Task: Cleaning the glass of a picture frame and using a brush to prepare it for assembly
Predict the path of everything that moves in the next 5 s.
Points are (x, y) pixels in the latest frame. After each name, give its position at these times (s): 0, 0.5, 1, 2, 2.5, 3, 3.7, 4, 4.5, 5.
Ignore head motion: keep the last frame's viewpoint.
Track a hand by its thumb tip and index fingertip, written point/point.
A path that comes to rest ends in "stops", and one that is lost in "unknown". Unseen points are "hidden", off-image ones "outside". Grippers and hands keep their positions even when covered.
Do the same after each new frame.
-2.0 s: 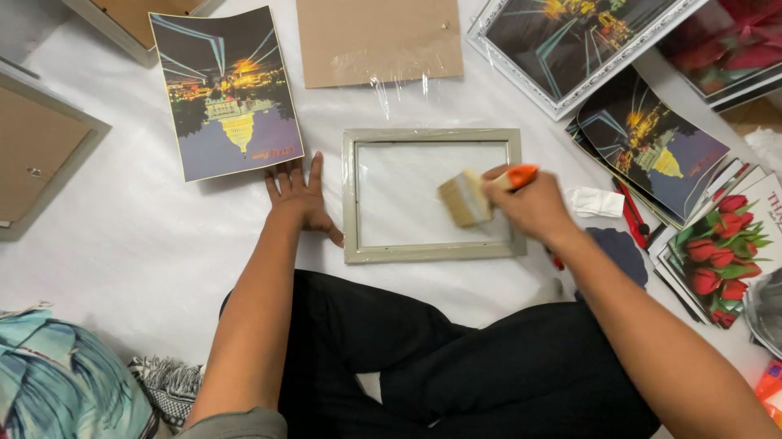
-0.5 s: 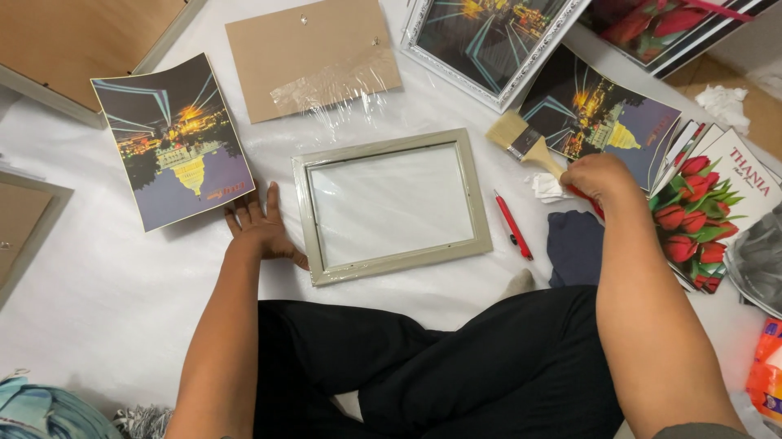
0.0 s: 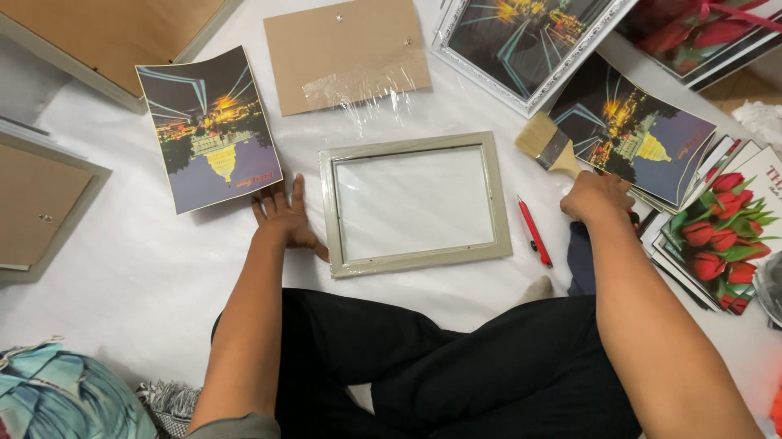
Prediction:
folded white tissue: (549, 182) (514, 168) (451, 184) (398, 171) (395, 201) (379, 180) (344, 182) (352, 195) (360, 182) (389, 245)
left hand: (332, 260)/(295, 179) (333, 260)/(297, 175) (350, 205)/(322, 176) (390, 172)/(390, 160) (329, 160)/(322, 152) (325, 174)/(314, 159) (329, 190)/(317, 156) (327, 188)/(317, 157) (328, 194)/(312, 159) (325, 195)/(311, 154)
right hand: (569, 206)/(588, 186) (528, 159)/(521, 142) (450, 173)/(447, 157) (404, 171)/(400, 159) (401, 232)/(393, 204) (371, 217)/(383, 183) (343, 212)/(346, 182) (350, 228)/(350, 200) (352, 213)/(367, 186) (376, 278)/(392, 244)

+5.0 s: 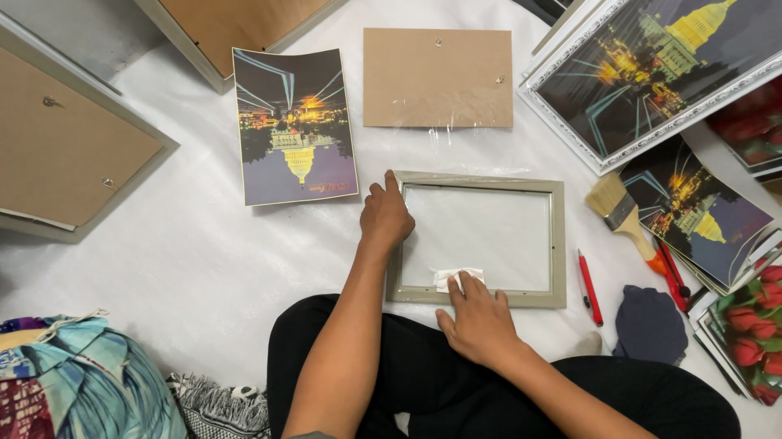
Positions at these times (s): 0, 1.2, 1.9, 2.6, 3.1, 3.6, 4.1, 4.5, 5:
folded white tissue: (457, 280) (490, 203) (514, 203) (536, 203) (532, 279) (536, 208) (521, 228) (507, 249) (495, 202)
right hand: (440, 312)/(456, 279) (467, 236)/(486, 203) (486, 226)/(511, 201) (501, 222)/(533, 204) (493, 312)/(529, 282) (493, 239)/(531, 212) (485, 259)/(518, 224) (475, 302)/(499, 249) (462, 241)/(491, 202)

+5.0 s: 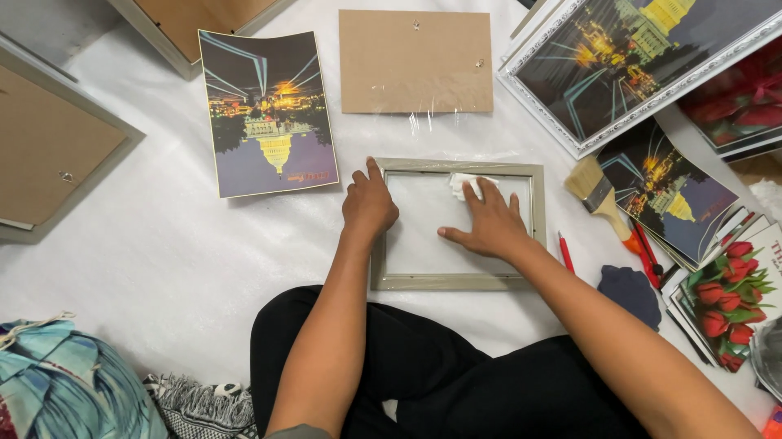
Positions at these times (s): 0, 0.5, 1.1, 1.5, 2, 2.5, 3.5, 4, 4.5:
folded white tissue: (472, 187) (460, 260) (446, 260) (438, 189) (417, 258) (411, 217) (407, 254) (426, 227) (444, 195)
left hand: (382, 207)/(367, 164) (383, 209)/(367, 165) (387, 209)/(367, 165) (386, 209)/(366, 165) (385, 211)/(367, 168) (383, 206)/(366, 166) (382, 202)/(368, 167) (411, 203)/(408, 181) (427, 202)/(429, 184)
right hand: (440, 226)/(467, 186) (429, 318)/(456, 261) (411, 315)/(440, 262) (405, 224)/(434, 191) (388, 297)/(414, 259) (389, 253)/(403, 217) (414, 282)/(402, 252) (437, 243)/(433, 228) (453, 197)/(463, 188)

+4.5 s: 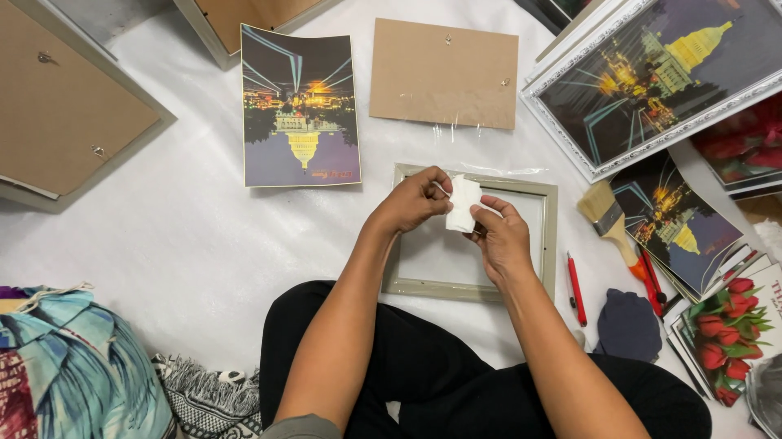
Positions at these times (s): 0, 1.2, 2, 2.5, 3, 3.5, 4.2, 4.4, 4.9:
folded white tissue: (463, 204) (422, 244) (409, 257) (424, 186) (435, 264) (445, 198) (458, 193) (454, 187) (454, 193)
left hand: (446, 210)/(450, 192) (415, 174)/(399, 168) (394, 198)/(389, 184) (398, 207)/(389, 182) stops
right hand: (473, 207)/(483, 199) (412, 271)/(415, 248) (411, 288)/(408, 252) (415, 214)/(430, 184) (412, 308)/(434, 269) (426, 228)/(443, 198) (438, 229)/(455, 198) (463, 206)/(454, 192) (460, 200)/(455, 198)

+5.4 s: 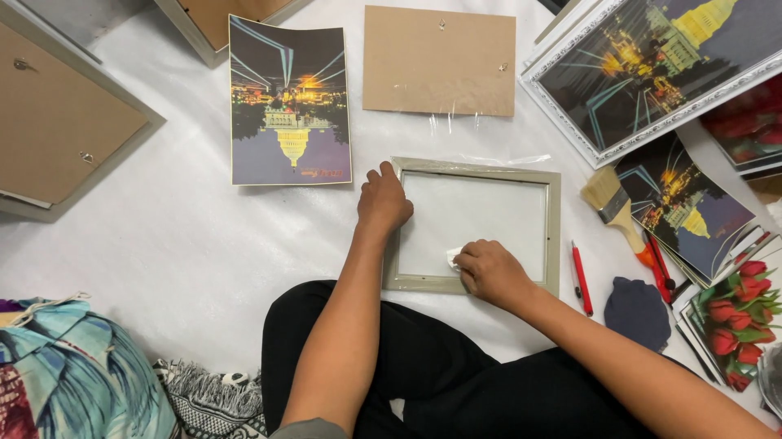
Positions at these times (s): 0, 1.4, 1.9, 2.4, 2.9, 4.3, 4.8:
folded white tissue: (455, 257) (471, 229) (477, 183) (480, 256) (495, 194) (530, 182) (524, 252)
left hand: (401, 204)/(387, 180) (447, 195)/(442, 198) (395, 204)/(375, 171) stops
right hand: (463, 269)/(462, 267) (481, 236)/(474, 230) (482, 192)/(476, 187) (487, 273)/(479, 267) (497, 218)/(488, 205) (523, 229)/(525, 195) (520, 308)/(520, 267)

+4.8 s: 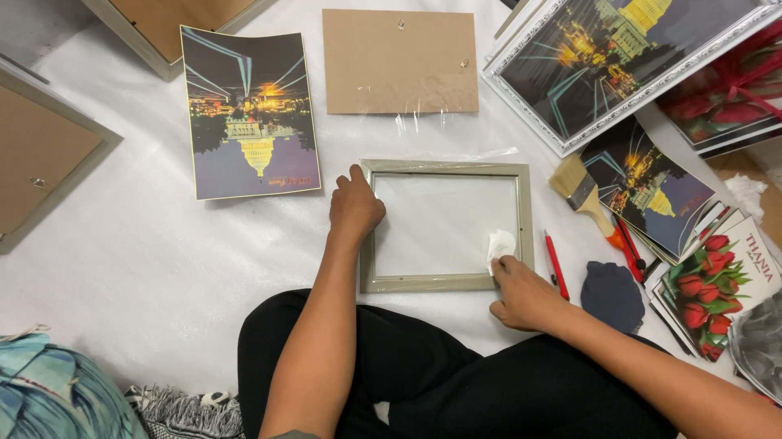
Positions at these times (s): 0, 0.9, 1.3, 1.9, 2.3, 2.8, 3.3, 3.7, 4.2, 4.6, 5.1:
folded white tissue: (501, 248) (503, 231) (497, 184) (480, 181) (455, 236) (448, 179) (426, 249) (423, 183) (404, 225) (397, 202) (386, 204)
right hand: (501, 304)/(498, 263) (492, 282)/(497, 247) (493, 237)/(501, 199) (470, 231)/(482, 188) (448, 298)/(458, 246) (424, 229)/(450, 185) (408, 311)/(429, 256) (396, 234)/(427, 192) (384, 277)/(408, 234) (378, 252)/(402, 213) (377, 242)/(390, 210)

